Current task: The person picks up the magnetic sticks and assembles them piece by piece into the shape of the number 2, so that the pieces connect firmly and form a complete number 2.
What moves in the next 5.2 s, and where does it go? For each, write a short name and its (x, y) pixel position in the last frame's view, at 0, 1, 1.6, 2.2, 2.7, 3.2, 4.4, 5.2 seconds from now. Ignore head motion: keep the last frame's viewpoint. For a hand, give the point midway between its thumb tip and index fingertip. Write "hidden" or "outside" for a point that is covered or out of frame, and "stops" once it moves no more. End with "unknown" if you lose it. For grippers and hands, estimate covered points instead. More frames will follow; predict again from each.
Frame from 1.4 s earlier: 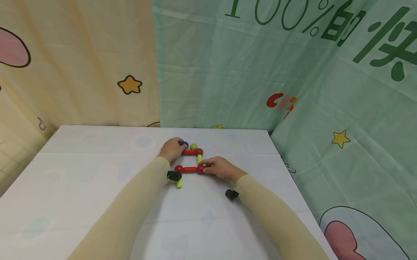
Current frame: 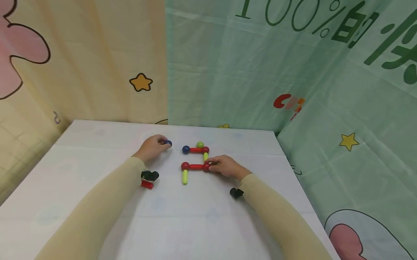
blue magnetic ball: (169, 144) (163, 156) (165, 165) (170, 173) (178, 184) (183, 187) (185, 185) (185, 184)
left hand: (166, 144) (161, 156) (164, 165) (170, 174) (178, 185) (182, 188) (183, 186) (184, 185)
right hand: (206, 167) (200, 162) (183, 166) (183, 166) (183, 166) (183, 166) (184, 165) (205, 166)

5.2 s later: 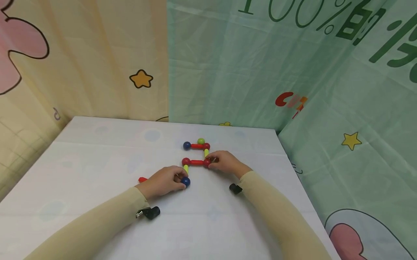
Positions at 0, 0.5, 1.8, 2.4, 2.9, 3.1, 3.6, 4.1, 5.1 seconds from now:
red magnetic stick: (143, 180) (143, 180) hidden (146, 182) (147, 180) (148, 178) (149, 176) (150, 177) (175, 173)
left hand: (185, 184) (185, 183) (168, 177) (145, 183) (144, 182) (145, 180) (147, 180) (147, 180) (172, 176)

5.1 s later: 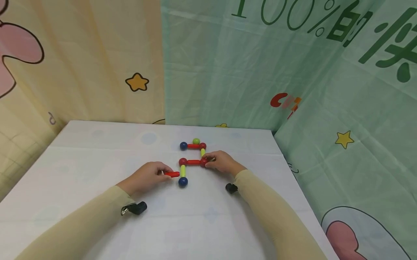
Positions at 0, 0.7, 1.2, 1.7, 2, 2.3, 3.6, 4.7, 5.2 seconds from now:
red magnetic stick: (172, 174) (191, 178) (194, 180) stops
left hand: (169, 178) (190, 182) stops
right hand: (202, 163) (202, 163) (202, 163) (202, 163) (202, 163) (202, 163) (202, 144) (193, 141) (194, 139)

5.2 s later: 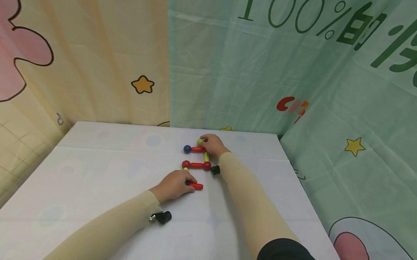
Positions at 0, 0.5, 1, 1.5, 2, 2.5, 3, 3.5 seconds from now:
red magnetic stick: (196, 186) (197, 183) (197, 177) (197, 176) (195, 174) stops
lime green magnetic ball: (201, 142) (215, 144) (219, 161) (216, 169) (209, 171) (206, 173) stops
magnetic stick and ball assembly: (196, 165) (197, 162) (196, 159) (196, 158) stops
left hand: (194, 189) (194, 186) (195, 180) (195, 178) (194, 176) stops
right hand: (198, 142) (212, 144) (216, 161) (214, 169) (207, 172) (204, 173) stops

